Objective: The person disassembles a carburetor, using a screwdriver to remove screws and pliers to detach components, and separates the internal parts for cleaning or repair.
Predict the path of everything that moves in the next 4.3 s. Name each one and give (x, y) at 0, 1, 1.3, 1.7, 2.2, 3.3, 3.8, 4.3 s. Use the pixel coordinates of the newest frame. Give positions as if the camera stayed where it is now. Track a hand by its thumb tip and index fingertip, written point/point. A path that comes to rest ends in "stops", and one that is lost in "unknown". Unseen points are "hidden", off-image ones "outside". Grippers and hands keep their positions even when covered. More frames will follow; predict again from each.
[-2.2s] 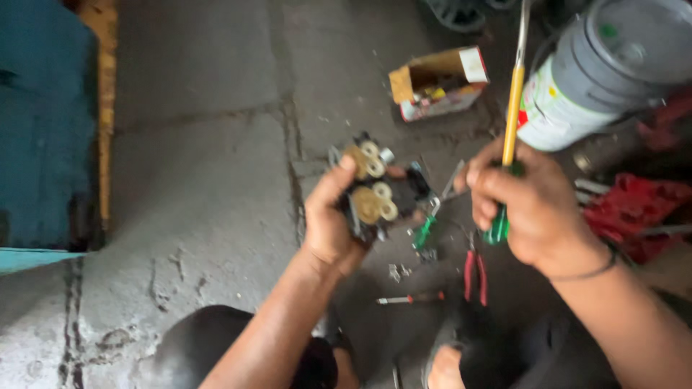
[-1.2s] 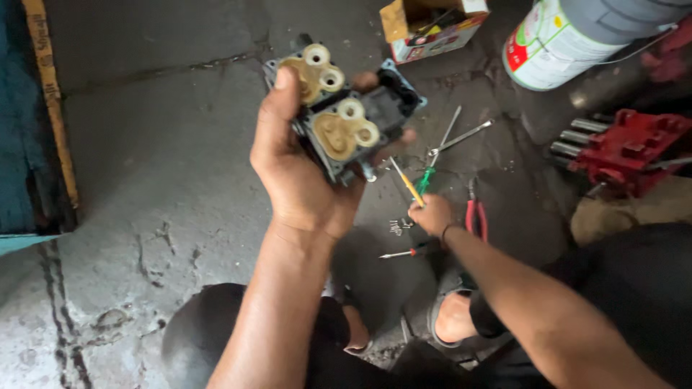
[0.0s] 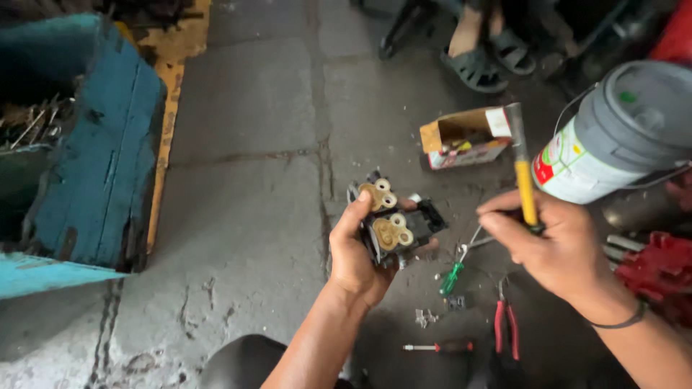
black carburetor body with tan gaskets: (389, 223) (408, 242) (408, 242) (403, 237) (404, 236) (376, 224) (367, 220) (365, 219)
large screwdriver with yellow shaft and green handle: (527, 194) (427, 250) (426, 250) (426, 254) (491, 196) (507, 207) stops
black square cover plate: (430, 217) hidden hidden hidden (450, 227) (457, 221) (461, 225) (460, 229)
left hand: (359, 191)/(392, 195) (405, 219)/(428, 233) (409, 222)/(428, 232) (399, 219)/(422, 228) (374, 212)/(426, 220) (337, 200)/(389, 193) (335, 203)/(369, 189) (333, 200)/(376, 174)
right hand: (488, 221)/(486, 213) (420, 280)/(423, 241) (418, 282)/(430, 246) (418, 276)/(428, 255) (470, 232)/(470, 218) (485, 228)/(478, 220) (490, 233)/(481, 225) (489, 236)/(483, 226)

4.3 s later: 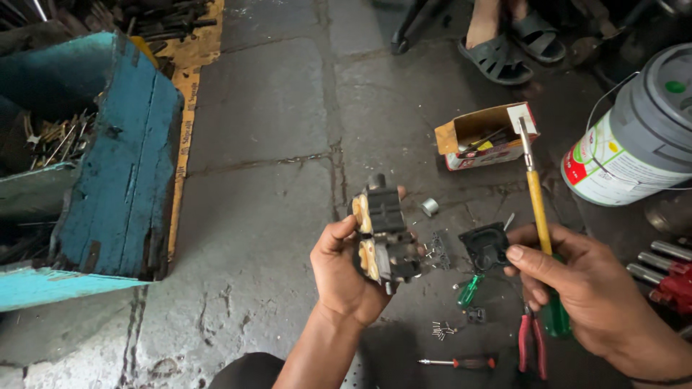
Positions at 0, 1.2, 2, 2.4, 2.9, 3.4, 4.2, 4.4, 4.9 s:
black carburetor body with tan gaskets: (383, 238) (377, 240) (358, 237) (358, 245) (363, 256) (357, 248) (370, 225) (375, 219) (388, 199)
large screwdriver with yellow shaft and green handle: (542, 225) (529, 233) (526, 242) (527, 236) (528, 238) (524, 236) (513, 228) (515, 228) (491, 237)
black square cover plate: (486, 246) (477, 255) (482, 244) (484, 244) (483, 245) (476, 246) (468, 240) (471, 238) (462, 233)
left hand: (349, 219)/(394, 191) (343, 217)/(392, 191) (319, 207)/(373, 212) (325, 215)/(376, 230) (332, 220)/(393, 243) (327, 212)/(377, 228) (340, 207)/(369, 209) (344, 205)/(372, 203) (351, 194)/(388, 191)
right hand: (518, 255)/(511, 244) (509, 262)/(503, 252) (509, 257)/(505, 253) (511, 258)/(506, 252) (511, 259)/(505, 253) (508, 258)/(500, 251) (499, 251)/(492, 244) (500, 251)/(495, 243) (483, 247)/(481, 247)

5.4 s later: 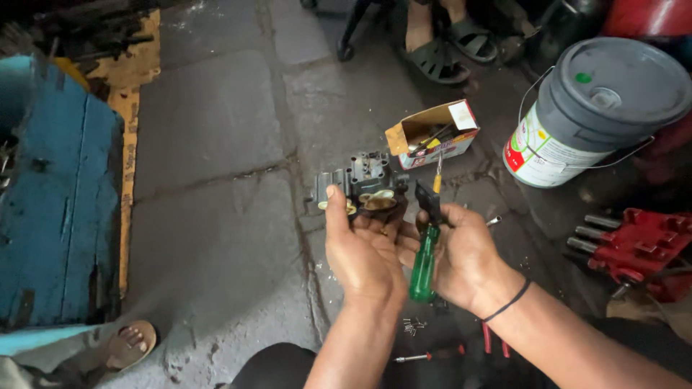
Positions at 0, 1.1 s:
black carburetor body with tan gaskets: (362, 188) (309, 181)
large screwdriver with yellow shaft and green handle: (431, 221) (434, 305)
black square cover plate: (427, 202) (423, 304)
left hand: (330, 192)/(368, 184) (272, 189)/(305, 177)
right hand: (434, 207)/(425, 220) (432, 297)/(421, 308)

